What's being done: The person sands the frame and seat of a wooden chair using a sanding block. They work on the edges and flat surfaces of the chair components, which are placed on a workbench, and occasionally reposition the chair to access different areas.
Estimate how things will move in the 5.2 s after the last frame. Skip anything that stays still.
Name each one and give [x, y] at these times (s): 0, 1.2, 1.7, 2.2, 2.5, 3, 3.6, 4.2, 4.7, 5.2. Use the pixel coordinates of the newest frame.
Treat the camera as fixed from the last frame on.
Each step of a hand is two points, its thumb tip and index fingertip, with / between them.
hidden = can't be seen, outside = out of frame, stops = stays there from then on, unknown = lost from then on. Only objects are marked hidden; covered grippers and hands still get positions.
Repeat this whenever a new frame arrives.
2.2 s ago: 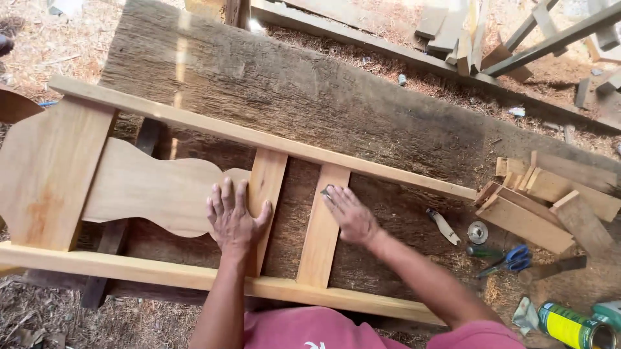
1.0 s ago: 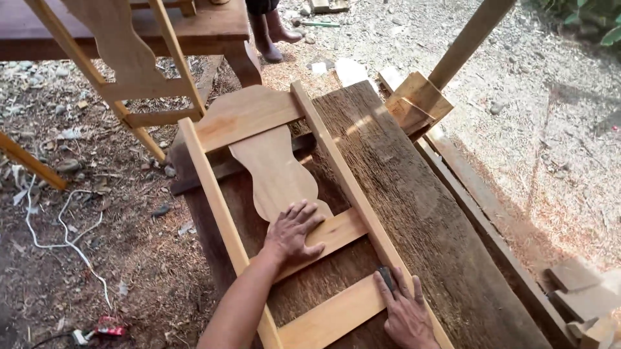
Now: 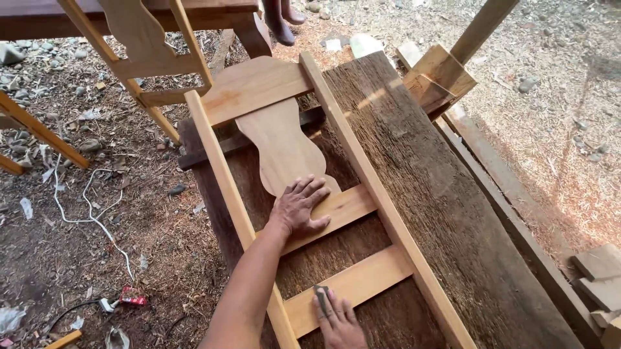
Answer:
small dark gray sanding block: [322, 297] [316, 303] [298, 301] [311, 296] [390, 258] [359, 287] [354, 297] [375, 280] [321, 285] [297, 298]
left hand: [328, 220]/[328, 188] [329, 218]/[328, 189] [329, 219]/[328, 191] [328, 219]/[327, 191] [326, 219]/[325, 190] [325, 220]/[326, 191] [324, 218]/[327, 189] [322, 218]/[324, 188] [319, 221]/[324, 191] [251, 256]/[250, 222]
right hand: [313, 337]/[322, 294] [316, 343]/[322, 294] outside/[292, 302] outside/[306, 302] [375, 299]/[375, 255] [332, 323]/[350, 283] [321, 323]/[358, 284] [319, 311]/[362, 279] [301, 315]/[332, 277] outside/[293, 294]

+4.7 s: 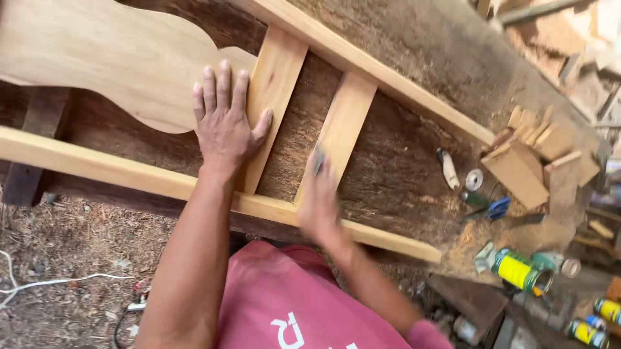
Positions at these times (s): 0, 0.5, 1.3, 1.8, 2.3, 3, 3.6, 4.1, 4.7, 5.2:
small dark gray sanding block: [317, 161] [307, 187] [329, 169] [332, 170] [333, 193] [372, 87] [316, 173] [319, 177] [316, 165] [337, 121]
left hand: [269, 108]/[243, 68] [243, 200]/[206, 175] [243, 192]/[203, 173] [238, 189]/[199, 171] [250, 194]/[204, 177] [249, 195]/[207, 177] [246, 191]/[206, 174] [246, 190]/[201, 174] [245, 193]/[203, 175] [242, 194]/[200, 175]
right hand: [322, 196]/[320, 146] [337, 222]/[300, 186] [355, 226]/[319, 179] [360, 212]/[322, 164] [368, 222]/[327, 180] [372, 139]/[357, 90] [350, 215]/[308, 176] [355, 212]/[309, 169] [346, 200]/[311, 156] [364, 160]/[335, 118]

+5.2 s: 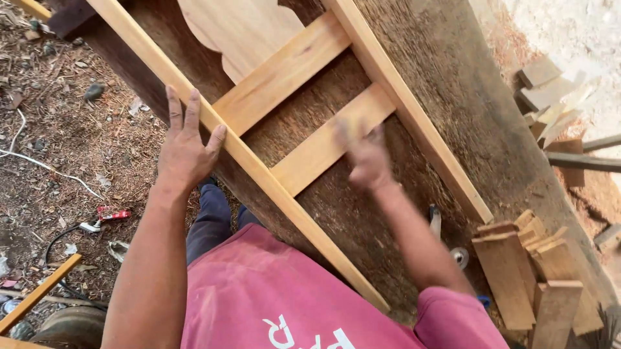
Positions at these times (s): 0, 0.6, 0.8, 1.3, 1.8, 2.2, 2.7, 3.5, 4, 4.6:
small dark gray sanding block: [343, 130] [359, 98] [329, 58] [335, 43] [334, 55] [336, 35] [286, 95] [314, 22] [312, 29] [271, 77]
left hand: [220, 126]/[195, 89] [220, 121]/[193, 85] [205, 107]/[168, 72] [187, 85]/[148, 41] [181, 92]/[150, 51] [181, 97]/[153, 56] [178, 95]/[150, 52] [184, 91]/[152, 46] [184, 89]/[151, 44] [180, 83]/[146, 35]
right hand: [350, 177]/[343, 129] [349, 159]/[349, 99] [318, 117]/[323, 58] [293, 78]/[322, 44] [289, 88]/[326, 60] [301, 49]/[337, 41] [268, 127]/[289, 84] [292, 65]/[308, 17] [288, 75]/[302, 29] [276, 118]/[262, 67]

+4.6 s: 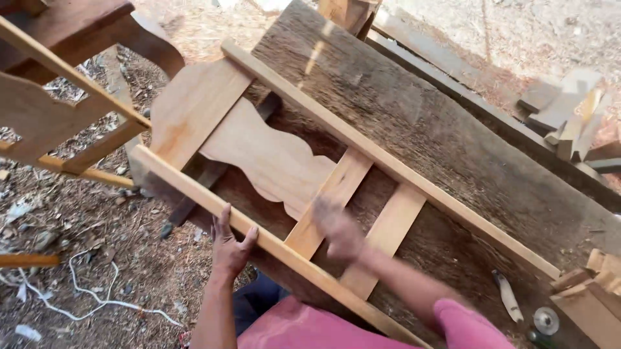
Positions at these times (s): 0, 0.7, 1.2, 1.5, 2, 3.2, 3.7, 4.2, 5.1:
small dark gray sanding block: [321, 205] [360, 162] [355, 174] [306, 239] [295, 245] [288, 237] [293, 235] [332, 173] [332, 178]
right hand: [332, 234]/[313, 202] [358, 202]/[345, 168] [349, 213]/[343, 178] [329, 286]/[305, 235] [321, 301]/[294, 246] [310, 286]/[290, 241] [326, 277]/[299, 229] [344, 216]/[332, 178] [334, 214]/[325, 181]

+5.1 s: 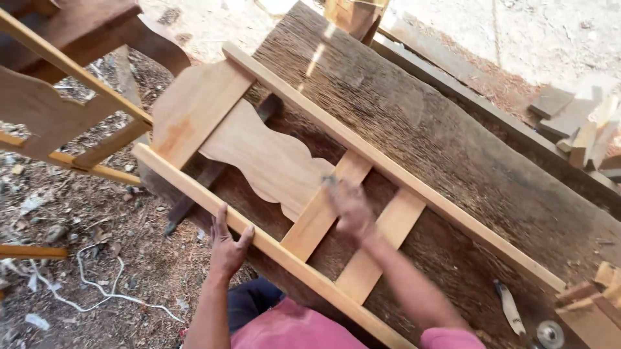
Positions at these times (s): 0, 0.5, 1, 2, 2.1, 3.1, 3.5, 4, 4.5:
small dark gray sanding block: [330, 181] [356, 165] [373, 221] [204, 140] [213, 126] [203, 117] [189, 136] [189, 135] [208, 128]
left hand: [253, 228]/[225, 204] [258, 227]/[238, 199] [333, 274]/[321, 230] [113, 215]/[100, 195] [106, 217]/[98, 204] [96, 232]/[100, 238] [110, 264]/[110, 273] [107, 236]/[111, 242] [109, 251]/[113, 257]
right hand: [331, 217]/[323, 183] [355, 203]/[348, 164] [392, 245]/[380, 211] [201, 171]/[198, 133] [205, 157]/[207, 119] [185, 144]/[201, 103] [172, 168]/[188, 121] [174, 161]/[186, 121] [189, 158]/[207, 116]

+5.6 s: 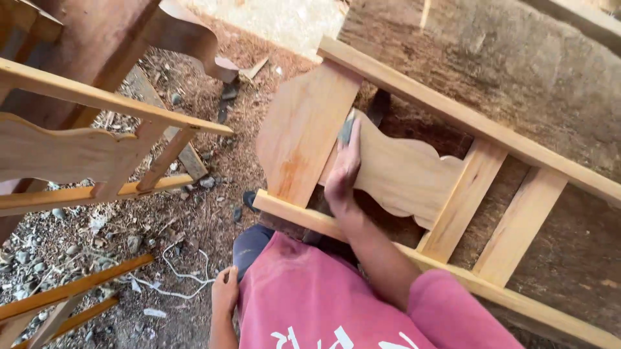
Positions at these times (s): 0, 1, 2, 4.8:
small dark gray sanding block: [346, 129] [338, 113] [329, 125] [287, 144]
left hand: [234, 270]/[235, 271] [235, 269]/[236, 269] [234, 270]/[236, 270] [242, 254]/[243, 256]
right hand: [345, 176]/[358, 123] [333, 153]/[332, 110] [328, 162]/[323, 115] [302, 187]/[281, 150]

